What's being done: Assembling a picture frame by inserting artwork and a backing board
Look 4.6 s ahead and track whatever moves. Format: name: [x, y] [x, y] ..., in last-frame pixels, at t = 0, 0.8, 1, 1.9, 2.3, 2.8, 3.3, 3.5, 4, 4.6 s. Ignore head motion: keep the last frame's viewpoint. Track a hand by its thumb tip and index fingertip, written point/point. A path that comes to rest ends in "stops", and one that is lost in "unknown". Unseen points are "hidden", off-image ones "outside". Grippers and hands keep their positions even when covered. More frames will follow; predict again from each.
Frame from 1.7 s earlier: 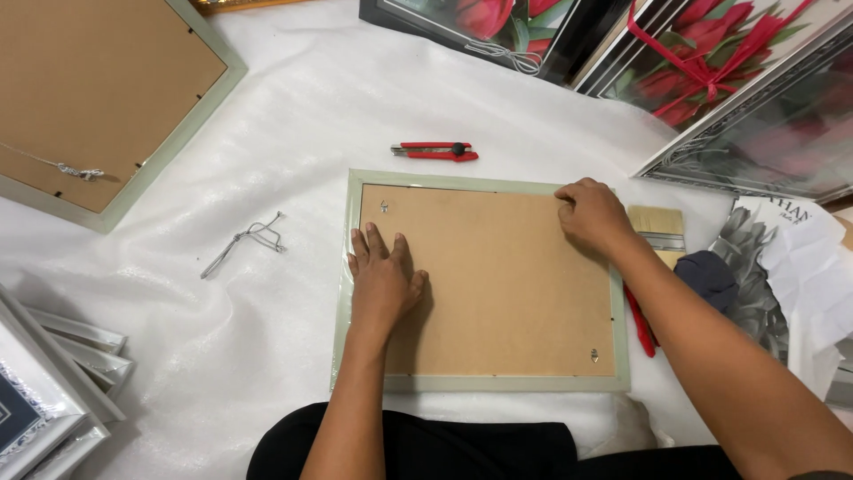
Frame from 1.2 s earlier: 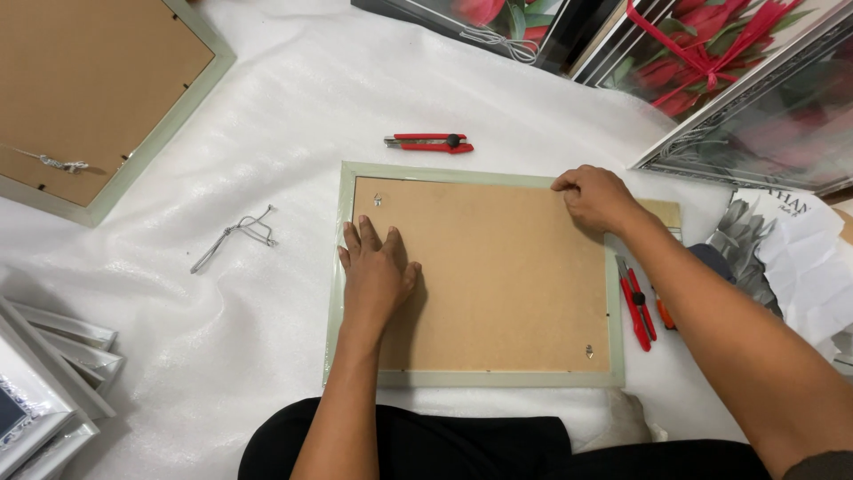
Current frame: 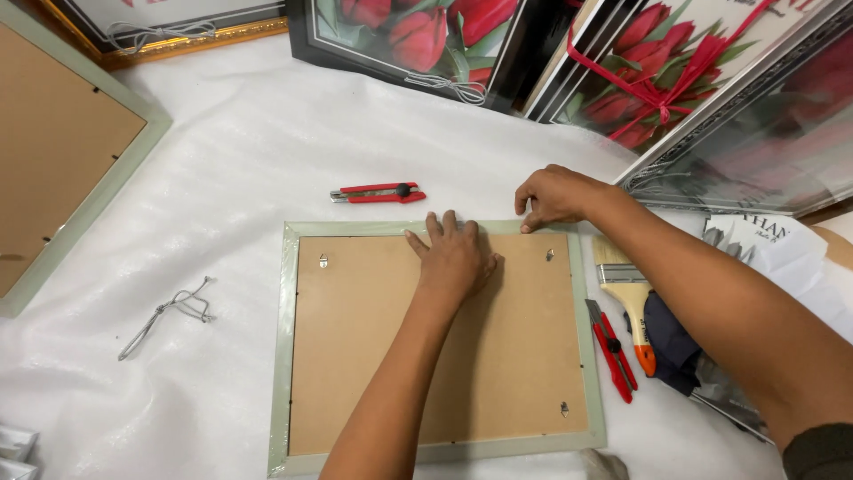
left hand: [492, 266]/[472, 231] [488, 272]/[472, 231] [490, 276]/[473, 231] [383, 344]/[333, 303] [326, 318]/[301, 308] [326, 317]/[295, 301] [326, 316]/[296, 300] [325, 316]/[295, 300] [330, 324]/[291, 303] [332, 364]/[284, 335]
right hand: [527, 230]/[523, 217] [518, 234]/[533, 228] [521, 231]/[535, 231] [543, 268]/[557, 231] [551, 262]/[562, 232] [566, 268]/[573, 243] [572, 284]/[578, 252] [572, 304]/[575, 282] [567, 306]/[565, 291] [509, 393]/[519, 296]

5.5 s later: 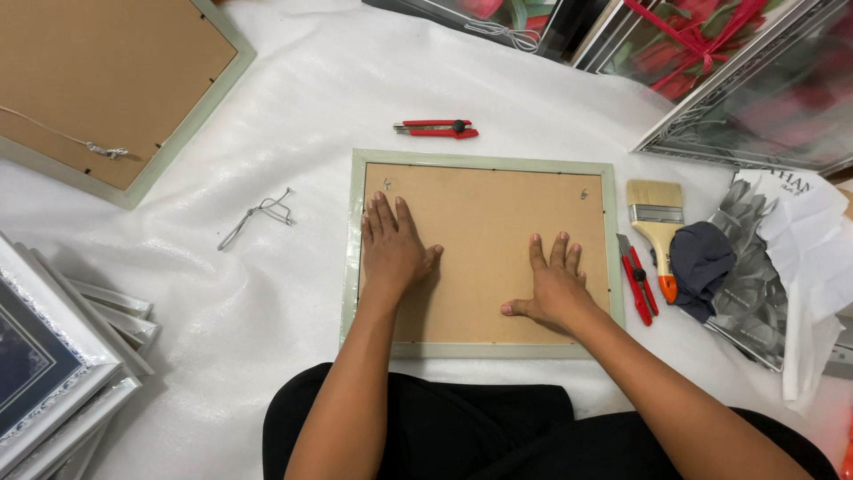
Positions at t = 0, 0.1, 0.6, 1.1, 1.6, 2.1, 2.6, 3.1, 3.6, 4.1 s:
left hand: [443, 250]/[399, 201] [452, 254]/[401, 202] [471, 248]/[425, 205] [470, 249]/[425, 204] [475, 249]/[430, 204] [476, 249]/[430, 205] [476, 253]/[431, 202] [478, 255]/[430, 203] [444, 201]/[392, 170] [449, 200]/[392, 165]
right hand: [502, 311]/[536, 240] [501, 309]/[535, 238] [500, 307]/[533, 238] [502, 308]/[537, 237] [503, 307]/[539, 235] [502, 311]/[539, 238] [505, 304]/[539, 236] [515, 226]/[564, 195] [517, 222]/[565, 186] [517, 221]/[567, 187]

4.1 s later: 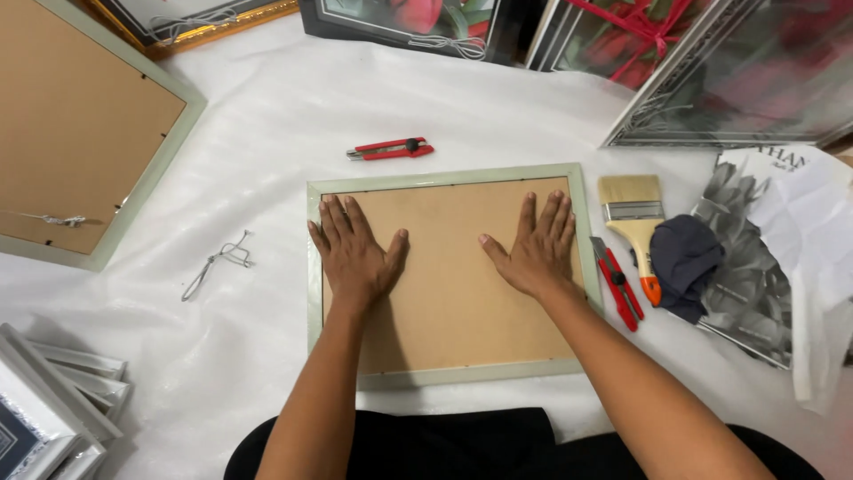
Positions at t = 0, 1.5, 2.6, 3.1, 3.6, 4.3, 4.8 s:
wooden paintbrush with orange handle tip: [634, 228] [615, 267] [419, 336] [597, 330] [605, 331] [551, 246] [338, 257]
left hand: [406, 228]/[348, 198] [388, 304]/[371, 280] [359, 253]/[330, 240] [361, 251]/[336, 242] [363, 253]/[337, 240] [364, 256]/[350, 239] [298, 241]/[287, 233]
right hand: [484, 237]/[533, 196] [629, 255]/[630, 246] [448, 349]/[434, 324] [618, 339]/[610, 317] [642, 329]/[632, 317] [559, 254]/[556, 243] [352, 242]/[353, 245]

